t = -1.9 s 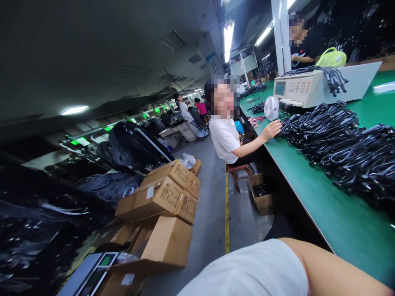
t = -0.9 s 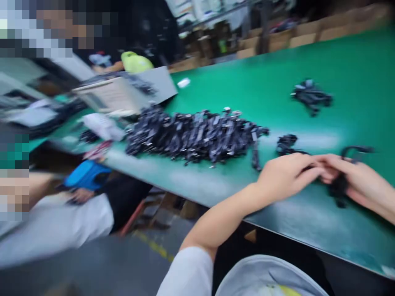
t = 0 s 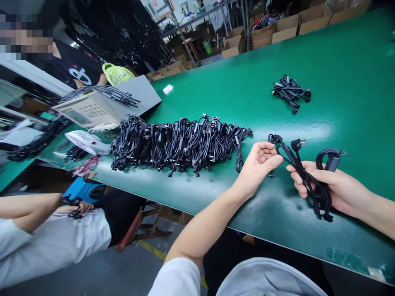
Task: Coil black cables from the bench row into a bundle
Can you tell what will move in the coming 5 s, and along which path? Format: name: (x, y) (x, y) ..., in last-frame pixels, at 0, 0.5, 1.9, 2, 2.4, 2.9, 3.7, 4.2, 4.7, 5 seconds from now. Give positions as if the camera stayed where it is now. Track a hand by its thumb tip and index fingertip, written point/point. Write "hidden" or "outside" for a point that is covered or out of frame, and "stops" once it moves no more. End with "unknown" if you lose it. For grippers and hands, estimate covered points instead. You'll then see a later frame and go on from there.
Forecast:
bunch of coiled black cables: (316, 181) (314, 184) (307, 186) (308, 186) (309, 186) (330, 164) (339, 156) (349, 154) (346, 159) (349, 153)
left hand: (288, 156)/(276, 148) (291, 161)/(277, 154) (292, 163)/(290, 150) (292, 163)/(290, 151) (292, 163)/(290, 152) (305, 178)/(293, 166) (304, 191)/(297, 188) (284, 166)/(277, 156) (290, 177)/(288, 162) (303, 180)/(304, 180)
right hand: (304, 170)/(289, 172) (303, 175)/(289, 179) (293, 184)/(284, 175) (292, 185)/(284, 177) (292, 187)/(286, 181) (314, 155)/(307, 155) (332, 148)/(324, 147) (326, 151)/(331, 154) (322, 149)/(326, 151) (334, 140)/(334, 150)

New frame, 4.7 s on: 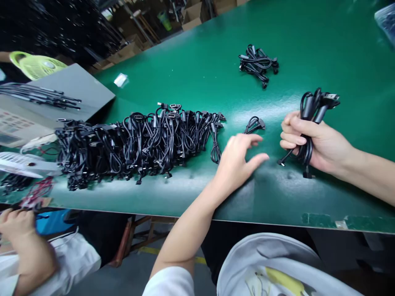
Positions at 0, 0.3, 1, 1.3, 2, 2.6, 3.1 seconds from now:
bunch of coiled black cables: (310, 127) (313, 120) (320, 126) (320, 127) (316, 137) (313, 151) (325, 131)
left hand: (264, 156)/(260, 142) (274, 158)/(277, 157) (275, 155)/(276, 156) (276, 155)/(275, 157) (271, 157)/(274, 164) (269, 152)/(276, 158) (273, 161)/(285, 147)
right hand: (287, 120)/(292, 122) (296, 107)/(298, 120) (302, 117)/(306, 133) (299, 113)/(304, 130) (290, 134)/(293, 139) (286, 160)/(290, 159) (296, 131)/(301, 136)

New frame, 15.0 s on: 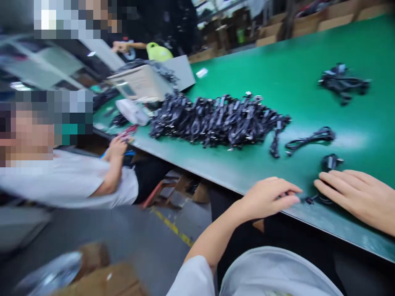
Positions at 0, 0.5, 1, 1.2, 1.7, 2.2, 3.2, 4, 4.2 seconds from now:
coiled black cable with angled plug: (310, 140) (310, 140) (315, 139) (313, 141) (307, 144) (318, 151) (316, 151) (353, 157) (359, 157)
left hand: (299, 198)/(301, 192) (314, 178)/(314, 164) (311, 166)/(312, 156) (309, 167)/(310, 156) (305, 166)/(303, 160) (305, 160)/(304, 159) (306, 158)/(303, 159) (361, 182)/(346, 166) (354, 173)/(347, 165)

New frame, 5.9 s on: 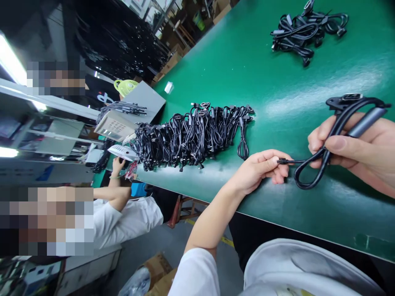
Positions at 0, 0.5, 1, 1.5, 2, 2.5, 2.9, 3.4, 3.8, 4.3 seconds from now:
coiled black cable with angled plug: (336, 138) (329, 148) (333, 143) (309, 169) (309, 180) (299, 159) (294, 158) (298, 164) stops
left hand: (287, 159)/(291, 162) (281, 163)/(287, 169) (282, 161)/(291, 166) (298, 168)/(287, 153) (284, 154)/(281, 149) (299, 166)/(279, 165) (290, 155)/(281, 158) (290, 158)/(285, 156) (286, 159)/(268, 150) (286, 162)/(272, 146)

